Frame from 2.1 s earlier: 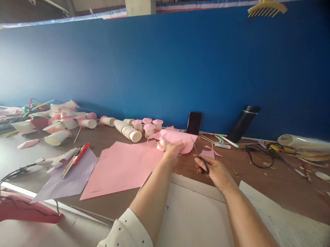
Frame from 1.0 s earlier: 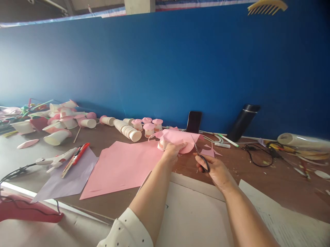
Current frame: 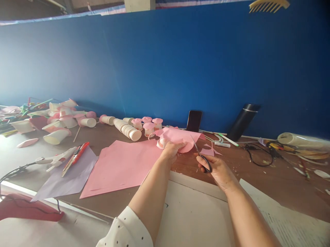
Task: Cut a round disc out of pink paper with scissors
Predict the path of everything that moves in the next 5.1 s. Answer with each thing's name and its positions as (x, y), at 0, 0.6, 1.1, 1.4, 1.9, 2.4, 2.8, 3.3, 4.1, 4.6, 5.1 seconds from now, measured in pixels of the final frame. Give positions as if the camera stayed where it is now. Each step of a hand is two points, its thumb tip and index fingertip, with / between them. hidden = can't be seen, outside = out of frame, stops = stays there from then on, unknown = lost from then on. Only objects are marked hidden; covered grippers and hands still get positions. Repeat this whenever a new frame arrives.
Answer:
piece of pink paper: (179, 139) (178, 136) (179, 135) (180, 137) (180, 136) (181, 137) (181, 137) (182, 137) (183, 139) (193, 137) (189, 138)
left hand: (189, 141)/(181, 140) (189, 141)/(178, 141) (190, 141)/(179, 140) (190, 141)/(183, 141) (188, 141)/(181, 140) (190, 145)/(185, 145) (189, 144)/(182, 142) (189, 144)/(183, 142) (189, 145)/(182, 144) (184, 133)/(182, 138) (182, 134)/(182, 138)
right hand: (196, 156)/(193, 157) (196, 157)/(193, 157) (197, 158)/(193, 158) (197, 158)/(194, 158) (196, 159)/(193, 157) (197, 163)/(195, 159) (198, 160)/(195, 159) (197, 160)/(194, 158) (198, 160)/(194, 158) (197, 153)/(194, 151) (190, 154)/(189, 152)

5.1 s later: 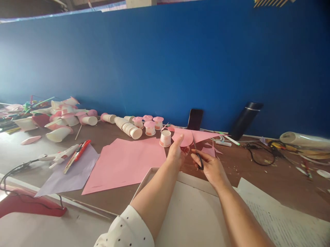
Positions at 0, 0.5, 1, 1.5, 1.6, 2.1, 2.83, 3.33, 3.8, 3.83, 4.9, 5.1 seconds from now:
left hand: (183, 133)/(182, 137) (183, 137)/(181, 139) (184, 136)/(181, 140) (185, 137)/(182, 139) (185, 137)/(182, 139) (184, 138)/(181, 139) (185, 138)/(180, 137) (185, 138)/(180, 137) (185, 137)/(178, 135) (185, 137)/(178, 135) (181, 137)/(173, 135) (182, 137)/(175, 133)
right hand: (191, 153)/(190, 151) (190, 154)/(187, 152) (190, 153)/(188, 152) (191, 153)/(188, 153) (190, 153)/(188, 153) (191, 152)/(189, 155) (191, 152)/(189, 155) (191, 152)/(189, 154) (191, 153)/(189, 153) (191, 153)/(189, 153) (190, 155)/(190, 160) (190, 155)/(191, 161)

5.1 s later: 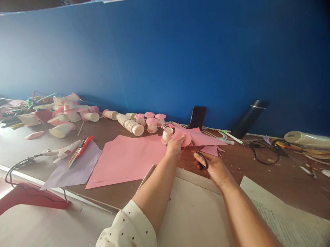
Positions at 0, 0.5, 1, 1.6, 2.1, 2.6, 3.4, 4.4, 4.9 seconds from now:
black-handled scissors: (199, 152) (201, 152) (201, 152) (200, 152) (200, 152) (200, 152) (201, 153) (200, 148) (201, 146)
piece of pink paper: (193, 137) (197, 139) (198, 139) (198, 139) (198, 139) (199, 139) (199, 140) (201, 137) (201, 136)
left hand: (184, 134)/(177, 131) (189, 135)/(184, 135) (189, 135)/(183, 135) (188, 134)/(183, 134) (190, 133)/(183, 135) (189, 135)/(184, 135) (188, 135)/(183, 134) (189, 134)/(185, 135) (189, 132)/(187, 133)
right hand: (193, 152)/(193, 159) (196, 150)/(194, 156) (195, 150)/(194, 156) (195, 150)/(194, 158) (195, 150)/(193, 156) (194, 151)/(195, 158) (195, 151)/(192, 154) (194, 149)/(193, 150) (196, 148)/(195, 148)

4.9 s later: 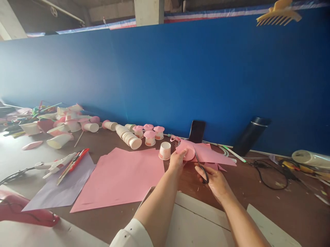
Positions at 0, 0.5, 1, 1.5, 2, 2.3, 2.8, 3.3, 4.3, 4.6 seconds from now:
black-handled scissors: (200, 165) (196, 171) stops
right hand: (194, 167)/(193, 166) (190, 169)/(188, 168) (191, 170)/(189, 170) (192, 170)/(189, 172) (192, 171)/(194, 179) (192, 171)/(194, 178) (192, 171)/(191, 173) (192, 172)/(190, 172) (191, 174)/(192, 177) (192, 173)/(192, 174)

